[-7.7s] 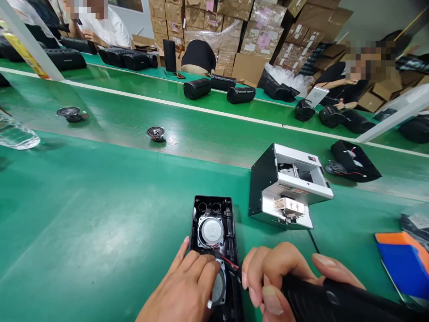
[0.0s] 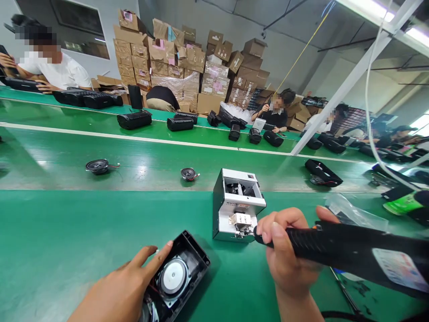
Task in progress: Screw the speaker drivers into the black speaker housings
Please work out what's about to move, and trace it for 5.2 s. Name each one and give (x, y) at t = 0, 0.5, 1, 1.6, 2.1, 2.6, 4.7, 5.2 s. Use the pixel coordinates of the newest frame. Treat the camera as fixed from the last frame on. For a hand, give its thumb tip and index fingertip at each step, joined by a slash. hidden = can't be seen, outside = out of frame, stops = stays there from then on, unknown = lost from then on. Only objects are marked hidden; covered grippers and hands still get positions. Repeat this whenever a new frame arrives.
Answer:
black electric screwdriver: (345, 250) (302, 226) (276, 301) hidden hidden (264, 310) (340, 236) (311, 214)
black speaker housing: hidden (187, 294) (190, 305) (188, 305) (189, 306) (190, 304) hidden hidden
right hand: (272, 222)/(315, 208) (254, 223)/(275, 204) (223, 318)/(239, 283) unknown

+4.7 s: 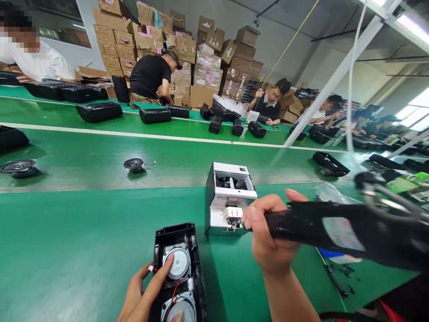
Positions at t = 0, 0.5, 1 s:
black electric screwdriver: (328, 228) (300, 206) (258, 298)
right hand: (252, 209)/(283, 194) (246, 210)/(266, 192) (221, 302)/(251, 256)

